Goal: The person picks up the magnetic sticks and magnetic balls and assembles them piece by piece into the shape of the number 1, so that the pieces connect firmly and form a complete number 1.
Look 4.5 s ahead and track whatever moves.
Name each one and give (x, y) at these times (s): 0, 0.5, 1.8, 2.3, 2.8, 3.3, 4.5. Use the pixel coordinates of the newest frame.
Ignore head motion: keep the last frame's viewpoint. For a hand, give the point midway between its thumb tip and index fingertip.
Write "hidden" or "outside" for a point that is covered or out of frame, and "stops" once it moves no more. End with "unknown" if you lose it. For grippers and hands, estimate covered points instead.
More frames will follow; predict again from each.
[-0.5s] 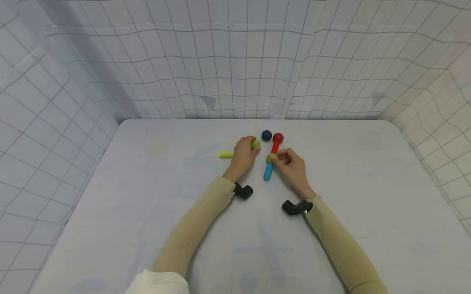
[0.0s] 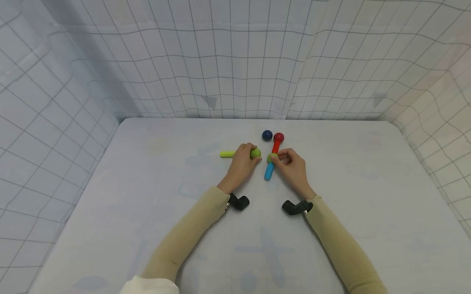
green magnetic ball: (255, 154) (254, 159) (254, 170) (256, 177) (258, 180) (260, 181) (262, 182)
left hand: (251, 152) (250, 157) (250, 169) (252, 177) (254, 181) (255, 182) (258, 183)

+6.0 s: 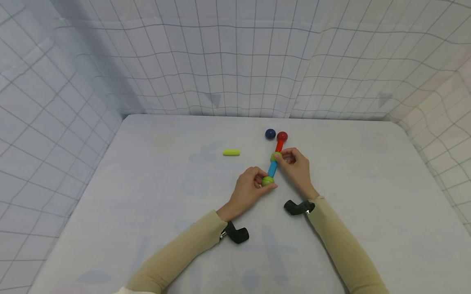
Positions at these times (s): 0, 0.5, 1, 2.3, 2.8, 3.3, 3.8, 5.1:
left hand: (264, 181) (264, 181) (265, 181) (235, 156) (229, 155) (227, 156) (228, 158) (232, 158)

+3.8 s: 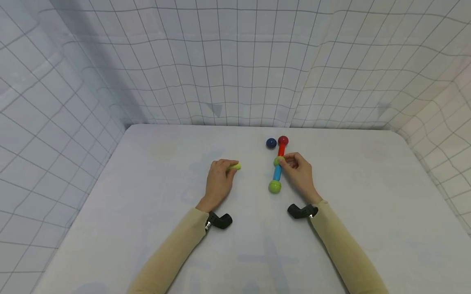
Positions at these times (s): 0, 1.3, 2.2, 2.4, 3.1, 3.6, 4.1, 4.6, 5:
yellow-green magnetic stick: (236, 167) (238, 167) (267, 196) (268, 197) (272, 198) stops
left hand: (229, 166) (233, 166) (261, 193) (263, 195) (267, 195) stops

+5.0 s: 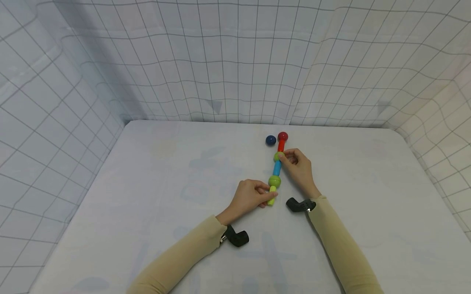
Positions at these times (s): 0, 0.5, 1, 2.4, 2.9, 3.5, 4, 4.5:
green magnetic ball: (274, 181) (274, 181) (274, 181) (274, 181) (272, 179) (268, 174) stops
yellow-green magnetic stick: (272, 195) (272, 196) (272, 196) (272, 196) (270, 193) (267, 188) stops
dark blue magnetic ball: (271, 140) (271, 140) (271, 140) (258, 149) (250, 168) (243, 179) stops
red, green and blue magnetic stick-and-ball chain: (279, 157) (280, 157) (279, 157) (279, 157) (275, 155) (269, 150) stops
left hand: (267, 192) (265, 188) (256, 164) (255, 149) (244, 167) (239, 176) (241, 180) (241, 180)
right hand: (274, 154) (274, 154) (274, 154) (273, 155) (270, 152) (264, 148) stops

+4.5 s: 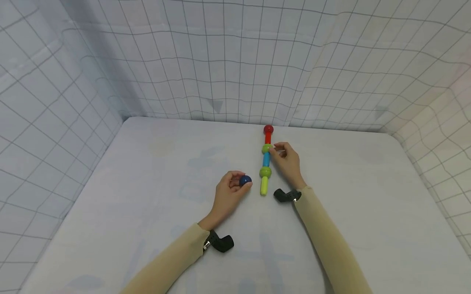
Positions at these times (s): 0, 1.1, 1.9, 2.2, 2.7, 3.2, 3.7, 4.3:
dark blue magnetic ball: (245, 180) (247, 181) (249, 183) (250, 182) (250, 186) (253, 189) (260, 200) (262, 200)
left hand: (240, 180) (241, 181) (244, 182) (244, 182) (246, 183) (249, 188) (257, 200) (259, 202)
right hand: (265, 148) (261, 176) (257, 183) stops

